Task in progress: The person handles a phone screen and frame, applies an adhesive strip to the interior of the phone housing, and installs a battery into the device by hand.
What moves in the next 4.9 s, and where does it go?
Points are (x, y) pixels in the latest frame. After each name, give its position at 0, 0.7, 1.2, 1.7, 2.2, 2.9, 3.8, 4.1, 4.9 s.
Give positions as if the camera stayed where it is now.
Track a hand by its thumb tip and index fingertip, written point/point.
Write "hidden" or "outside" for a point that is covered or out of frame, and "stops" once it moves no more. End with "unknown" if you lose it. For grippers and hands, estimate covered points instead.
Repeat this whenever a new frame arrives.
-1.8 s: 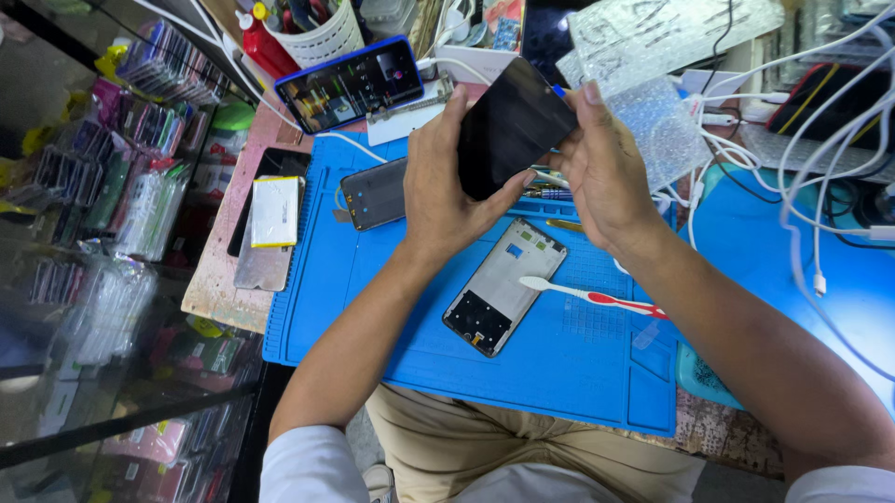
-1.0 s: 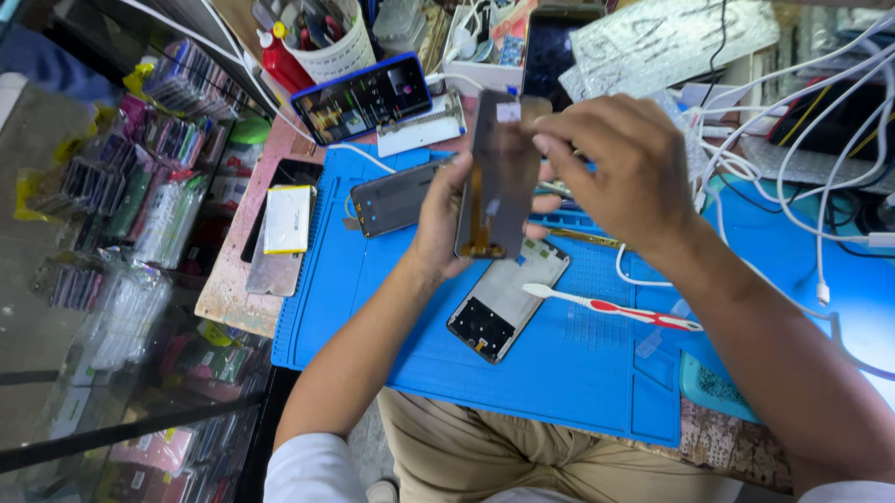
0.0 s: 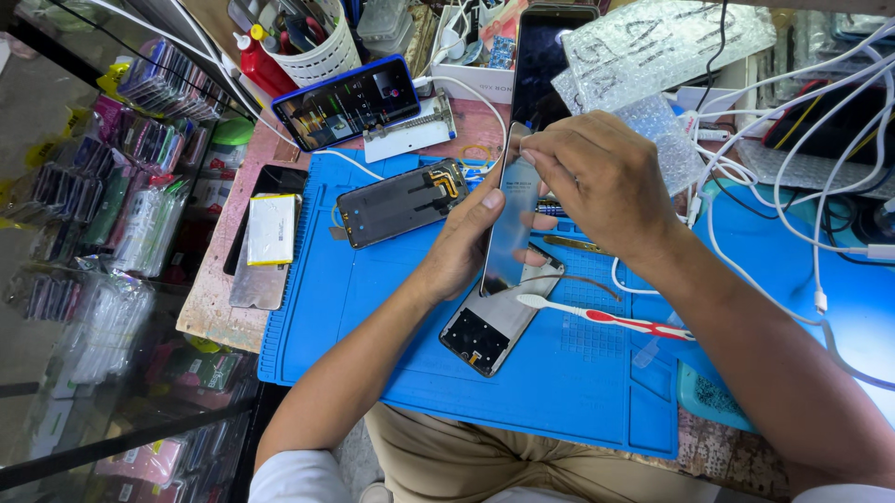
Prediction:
left hand: (495, 191)/(514, 147) (499, 192)/(514, 148) (508, 202)/(524, 153) (499, 196)/(511, 144) (508, 201)/(518, 153) (501, 195)/(523, 150) (507, 205)/(511, 144) (512, 209)/(514, 147) (496, 197)/(515, 147)
right hand: (527, 153)/(532, 144) (528, 152)/(535, 147) (533, 159)/(548, 159) (529, 160)/(531, 151) (534, 162)/(545, 159) (536, 160)/(547, 155) (530, 154)/(536, 151) stops

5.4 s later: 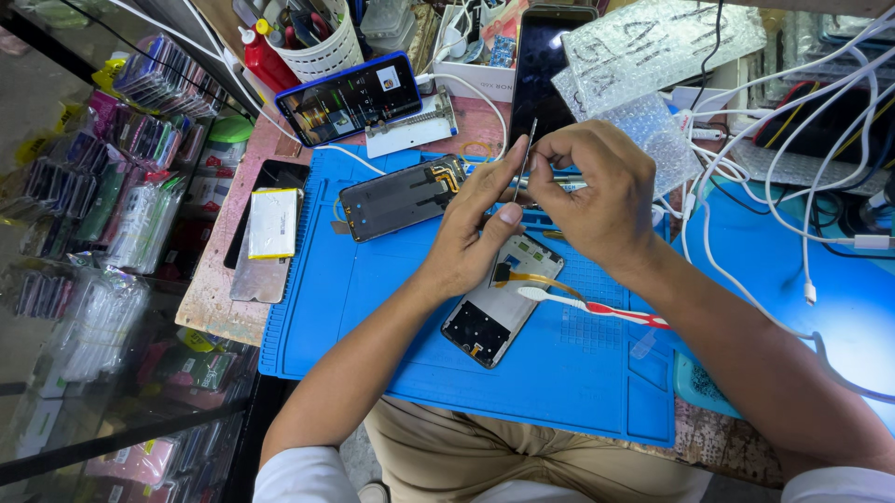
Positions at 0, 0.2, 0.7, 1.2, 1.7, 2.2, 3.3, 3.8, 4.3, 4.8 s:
phone screen panel with long orange flex cable: (515, 200) (516, 200) (513, 210) (511, 209) (513, 191) (516, 202) (457, 133) (430, 164) (442, 170) (448, 184)
left hand: (518, 210)/(518, 148) (520, 211)/(524, 147) (508, 204)/(523, 148) (507, 201)/(518, 141) (519, 219)/(518, 150) (520, 225)/(515, 144) (401, 151)/(493, 138) (456, 155)/(472, 138) (472, 165)/(484, 139) (481, 179)/(497, 157)
right hand: (539, 154)/(548, 152) (539, 158)/(551, 154) (540, 159)/(552, 155) (538, 157)/(548, 145) (544, 157)/(552, 150) (535, 163)/(532, 162) (454, 161)/(459, 155) (532, 145)/(541, 133) (507, 180)/(513, 171) (507, 184)/(519, 179)

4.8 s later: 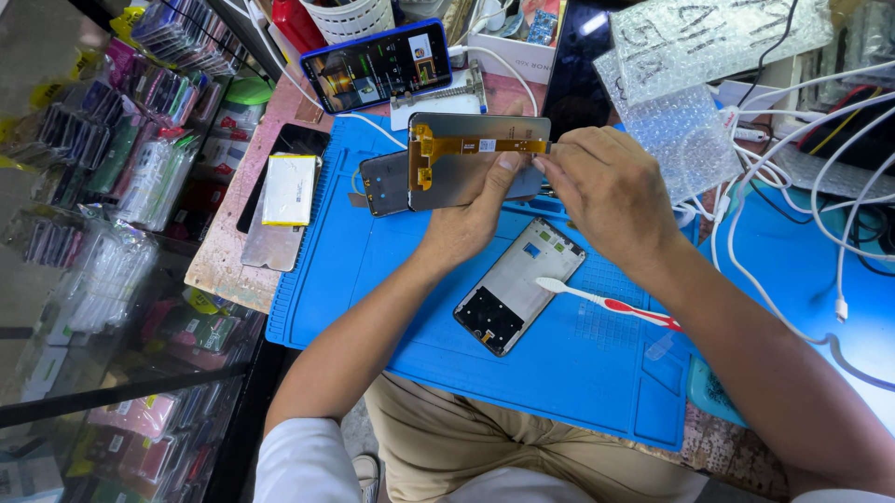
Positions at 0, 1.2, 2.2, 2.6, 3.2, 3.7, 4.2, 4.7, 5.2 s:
phone screen panel with long orange flex cable: (477, 161) (475, 157) (473, 149) (483, 161) (466, 144) (461, 141) (467, 146) (456, 132) (463, 134)
left hand: (513, 158)/(530, 135) (510, 152)/(522, 150) (506, 153)/(519, 149) (515, 156)/(530, 144) (500, 151)/(515, 152) (492, 145)/(508, 106) (507, 154)/(516, 138) (494, 133)/(495, 83) (490, 151)/(500, 87)
right hand: (540, 165)/(553, 161) (538, 165)/(545, 151) (541, 177)/(551, 163) (539, 166)/(548, 153) (542, 169)/(552, 163) (606, 115)/(609, 141) (540, 154)/(550, 147) (604, 114)/(621, 100) (581, 125)/(614, 126)

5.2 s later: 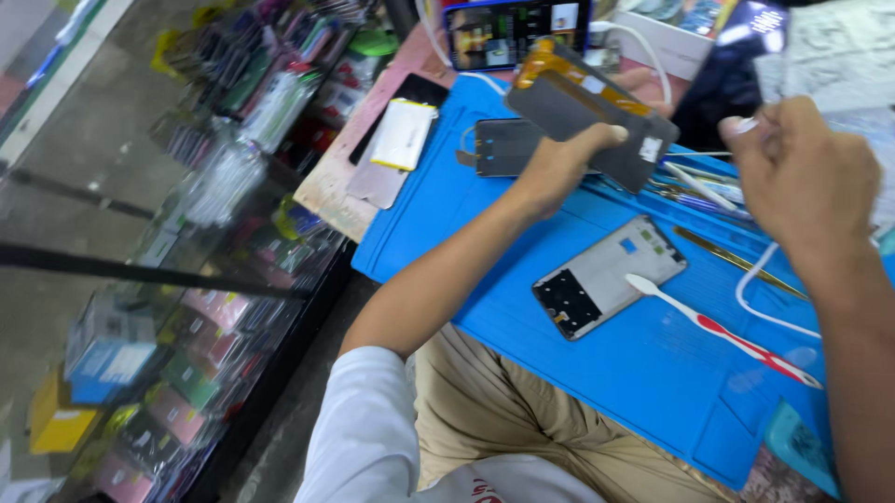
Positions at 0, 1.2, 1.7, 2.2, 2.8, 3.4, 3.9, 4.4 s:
phone screen panel with long orange flex cable: (590, 116) (590, 115) (591, 117) (589, 116) (591, 133) (592, 135) (590, 140) (607, 142)
left hand: (616, 137)/(643, 74) (630, 134)/(653, 82) (632, 138)/(656, 84) (634, 138)/(655, 84) (639, 130)/(652, 87) (641, 136)/(645, 86) (641, 142)/(661, 114) (640, 146)/(663, 143)
right hand: (722, 130)/(761, 137) (660, 170)/(655, 149) (659, 168)/(656, 147) (660, 167)/(657, 145) (676, 152)/(663, 136) (681, 153)/(671, 138) (684, 149)/(672, 137) (680, 146)/(669, 133)

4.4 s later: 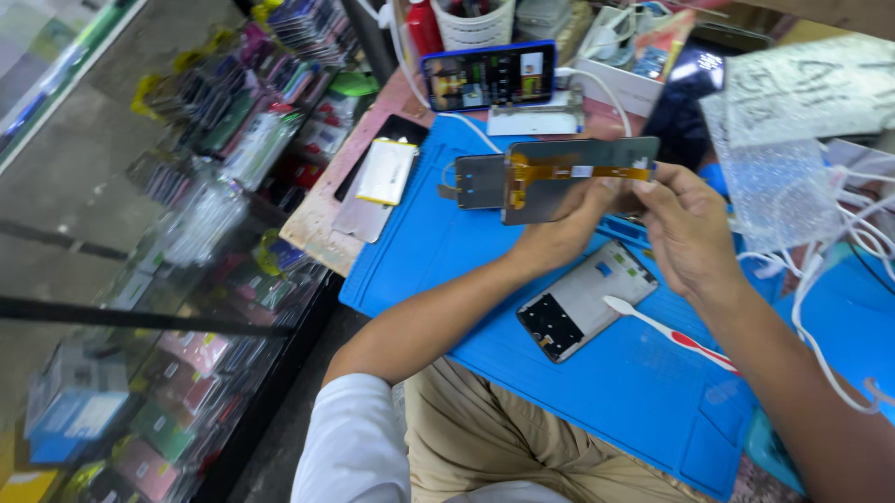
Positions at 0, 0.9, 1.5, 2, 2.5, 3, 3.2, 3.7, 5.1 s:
phone screen panel with long orange flex cable: (579, 179) (575, 176) (572, 180) (560, 168) (561, 160) (573, 159) (572, 157) (572, 161) (552, 155)
left hand: (610, 183)/(630, 180) (609, 179)/(628, 174) (609, 179)/(615, 142) (602, 170)/(605, 125) (583, 172)/(611, 134) (601, 179)/(617, 134) (600, 178)/(619, 133) (601, 184)/(615, 130) (571, 167)/(609, 126)
right hand: (645, 183)/(634, 171) (639, 187)/(629, 178) (644, 186)/(634, 185) (645, 184)/(664, 155) (609, 215)/(617, 199) (621, 203)/(623, 190) (621, 203)/(622, 188) (620, 204)/(629, 196) (665, 185)/(675, 157)

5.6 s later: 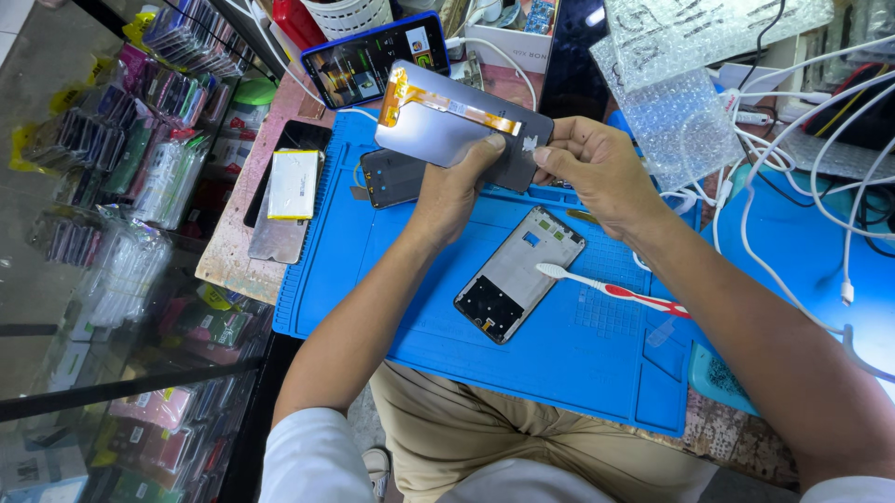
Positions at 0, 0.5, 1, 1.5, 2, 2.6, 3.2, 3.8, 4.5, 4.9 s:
phone screen panel with long orange flex cable: (464, 127) (467, 129) (471, 129) (470, 128) (471, 130) (473, 130) (439, 118) (477, 353) (491, 349) (492, 350)
left hand: (497, 141)/(503, 127) (502, 143)/(511, 134) (504, 143)/(515, 139) (503, 145)/(514, 137) (506, 149)/(515, 145) (509, 154)/(515, 144) (485, 141)/(487, 128) (512, 358)/(518, 333) (526, 363)/(539, 360) (527, 365)/(538, 357)
right hand: (540, 152)/(532, 136) (540, 146)/(534, 136) (544, 144)/(538, 129) (550, 146)/(541, 140) (550, 149)/(546, 149) (556, 152)/(555, 161) (580, 230)/(599, 207) (580, 343)/(577, 326) (564, 357)/(551, 335) (555, 356)/(548, 339)

